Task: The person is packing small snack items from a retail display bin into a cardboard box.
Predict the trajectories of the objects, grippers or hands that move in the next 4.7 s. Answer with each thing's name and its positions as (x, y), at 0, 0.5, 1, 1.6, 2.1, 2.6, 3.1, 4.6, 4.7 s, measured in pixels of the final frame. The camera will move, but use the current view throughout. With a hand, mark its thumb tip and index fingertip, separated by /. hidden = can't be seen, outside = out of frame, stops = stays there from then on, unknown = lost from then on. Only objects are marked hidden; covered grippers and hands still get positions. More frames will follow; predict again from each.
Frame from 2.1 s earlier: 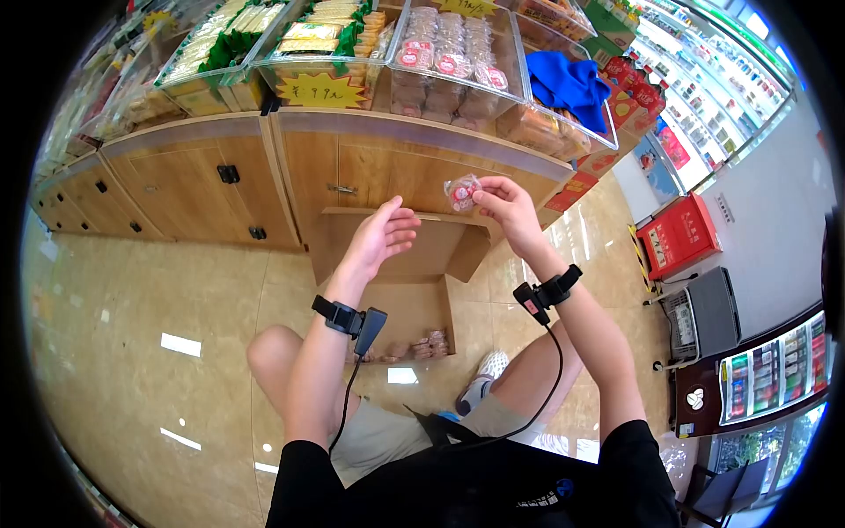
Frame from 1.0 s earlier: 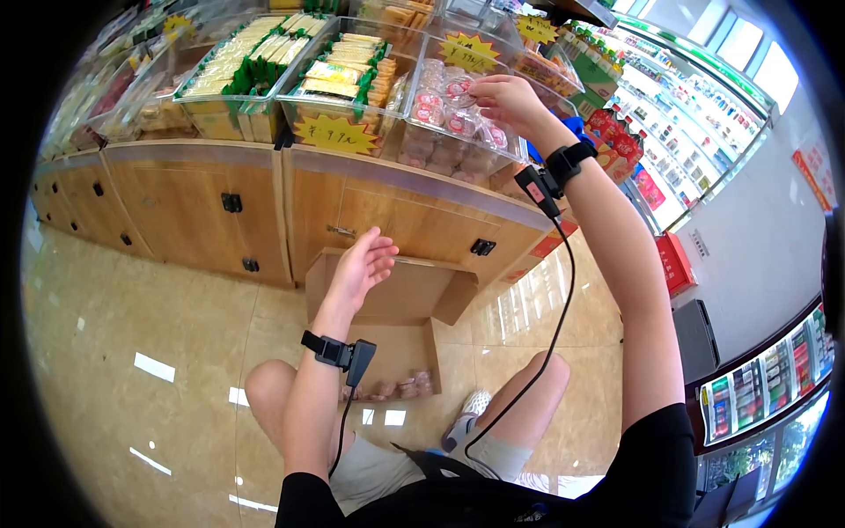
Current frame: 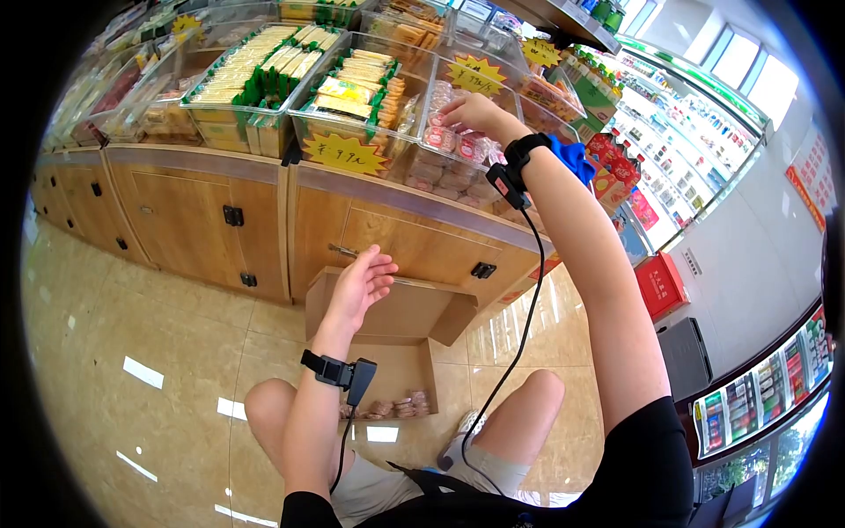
left hand: (374, 248)/(388, 260) (376, 251)/(390, 263) (386, 258)/(395, 272) (402, 276)/(407, 289) (397, 303)/(403, 314) (389, 331)/(391, 341) (407, 374)/(401, 383) (419, 342)/(422, 347) (417, 338)/(420, 343)
right hand: (441, 122)/(440, 118) (447, 116)/(448, 117) (488, 108)/(489, 114) (537, 177)/(532, 183) (515, 251)/(511, 256) (478, 302)/(475, 308) (463, 321)/(460, 328) (466, 306)/(463, 313) (463, 306)/(461, 313)

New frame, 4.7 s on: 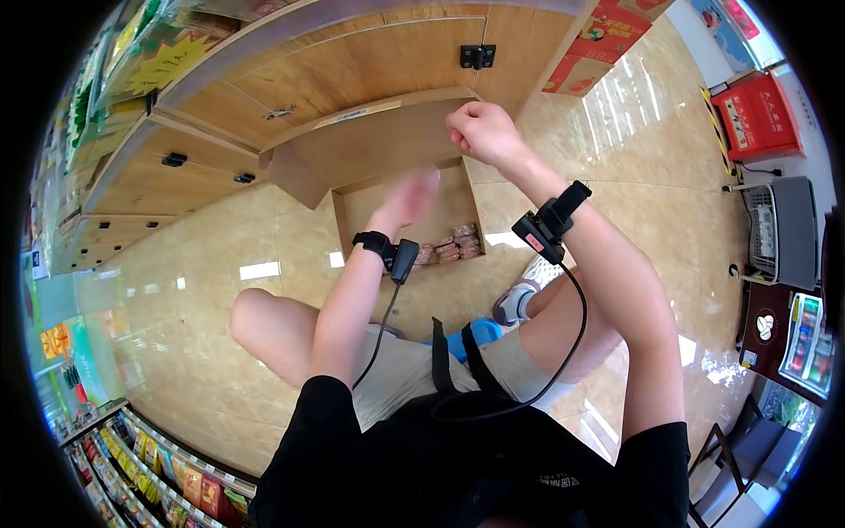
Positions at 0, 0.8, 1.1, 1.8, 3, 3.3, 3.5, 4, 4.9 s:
round wrapped snack with red label: (428, 181) (387, 163) (365, 160) (333, 99) hidden hidden hidden hidden hidden
left hand: (423, 172)/(433, 176) (366, 157)/(388, 161) (346, 153)/(377, 156) (274, 143)/(320, 142) (220, 159)/(261, 146) (219, 160)/(257, 148) stops
right hand: (452, 122)/(454, 133) (408, 154)/(407, 147) (387, 150)/(386, 140) (391, 79)/(388, 69) unknown

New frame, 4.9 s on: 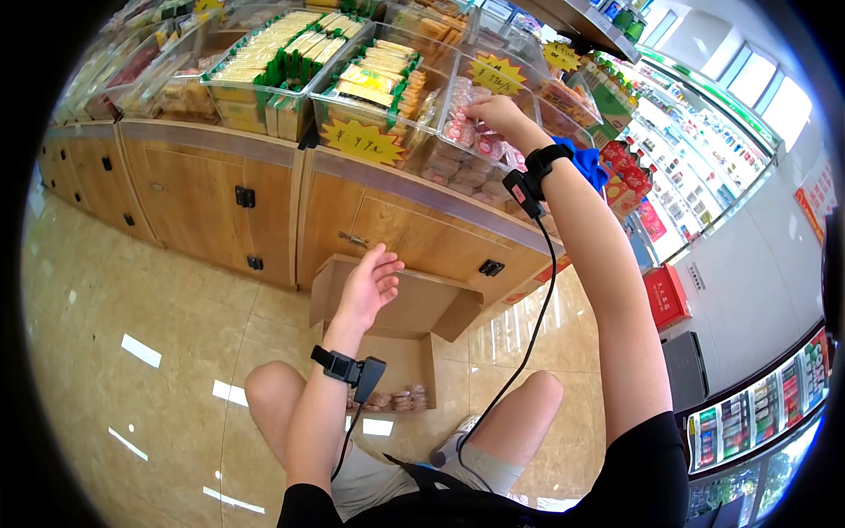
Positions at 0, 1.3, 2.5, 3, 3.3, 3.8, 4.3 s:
left hand: (379, 247)/(393, 259) (397, 262)/(406, 275) (409, 289)/(410, 301) (391, 329)/(388, 340) (386, 365)/(378, 370) (391, 395)/(390, 394) (391, 395)/(382, 388)
right hand: (466, 111)/(464, 113) (544, 153)/(539, 151) (497, 285)/(494, 286) (485, 290)/(481, 291) (482, 292)/(477, 294) (477, 298)/(472, 300) (473, 299)/(468, 301)

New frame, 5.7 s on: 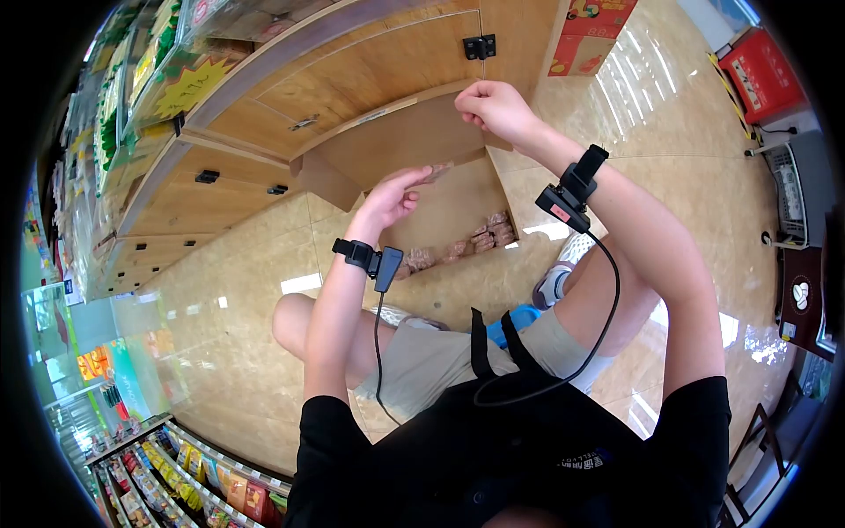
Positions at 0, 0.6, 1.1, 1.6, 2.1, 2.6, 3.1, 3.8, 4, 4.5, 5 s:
round wrapped snack with red label: (438, 170) (431, 153) (426, 154) (415, 148) (419, 145) (355, 41) hidden outside outside outside hidden
left hand: (428, 170)/(430, 173) (414, 157)/(419, 151) (404, 158)/(409, 147) (398, 154)/(404, 151) (389, 152)/(398, 150) (349, 145)/(360, 143) (319, 147)/(330, 144) (296, 153)/(306, 152) (295, 152)/(304, 151) (299, 150)/(308, 149) (305, 147)/(316, 147)
right hand: (460, 103)/(460, 107) (437, 125)/(449, 142) (429, 139)/(425, 140) (423, 139)/(422, 132) (429, 137)/(425, 130) (360, 27)/(361, 16) unknown

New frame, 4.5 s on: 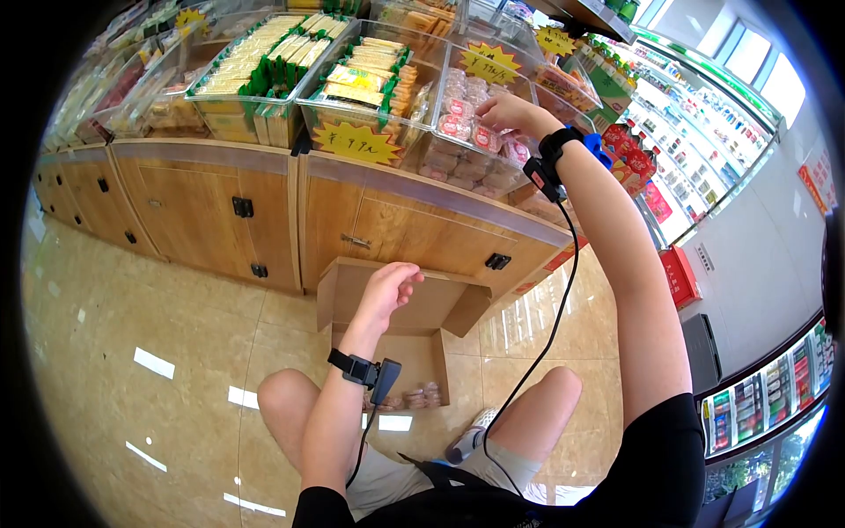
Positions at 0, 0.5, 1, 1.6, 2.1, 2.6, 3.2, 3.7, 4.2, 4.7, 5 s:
left hand: (413, 268)/(417, 271) (417, 269)/(421, 273) (425, 276)/(428, 280) (429, 290)/(432, 293) (433, 301)/(434, 305) (429, 314)/(430, 317) (419, 347)/(416, 351) (413, 383)/(407, 389) (424, 384)/(421, 389) stops
right hand: (482, 123)/(475, 117) (490, 118)/(489, 117) (533, 104)/(528, 116) (577, 172)/(568, 184) (569, 220)/(562, 232) (531, 275)/(527, 285) (496, 298)/(493, 308) (484, 315)/(480, 326) (480, 313)/(476, 324) stops

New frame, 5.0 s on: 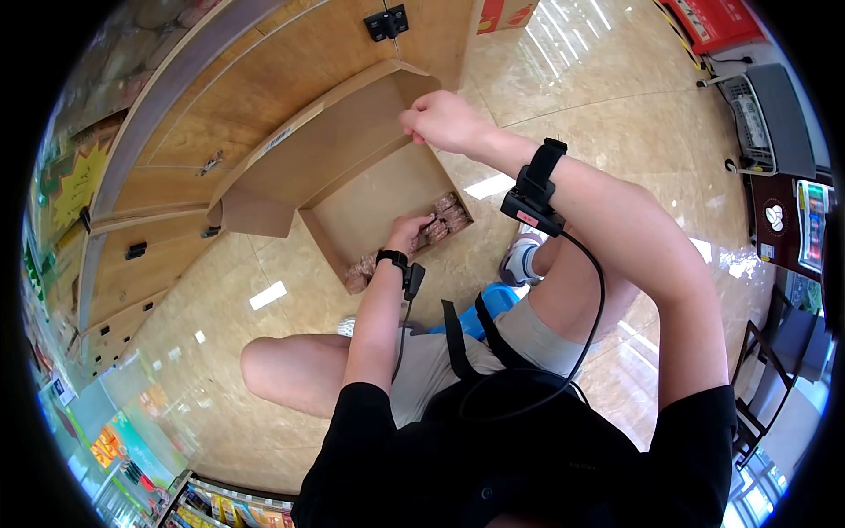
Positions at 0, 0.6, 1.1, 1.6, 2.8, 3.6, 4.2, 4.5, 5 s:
round wrapped snack with red label: hidden (413, 207) (384, 192) (348, 176) (331, 180) (268, 168) hidden hidden hidden
left hand: (433, 213)/(432, 217) (413, 206)/(414, 208) (375, 198)/(378, 196) (328, 188)/(342, 183) (311, 192)/(320, 173) (263, 186)/(295, 181) (215, 201)/(243, 189) unknown
right hand: (407, 120)/(415, 134) (400, 118)/(406, 133) (392, 121)/(400, 137) (376, 134)/(386, 146) (347, 165)/(340, 153) (278, 168)/(272, 145) unknown

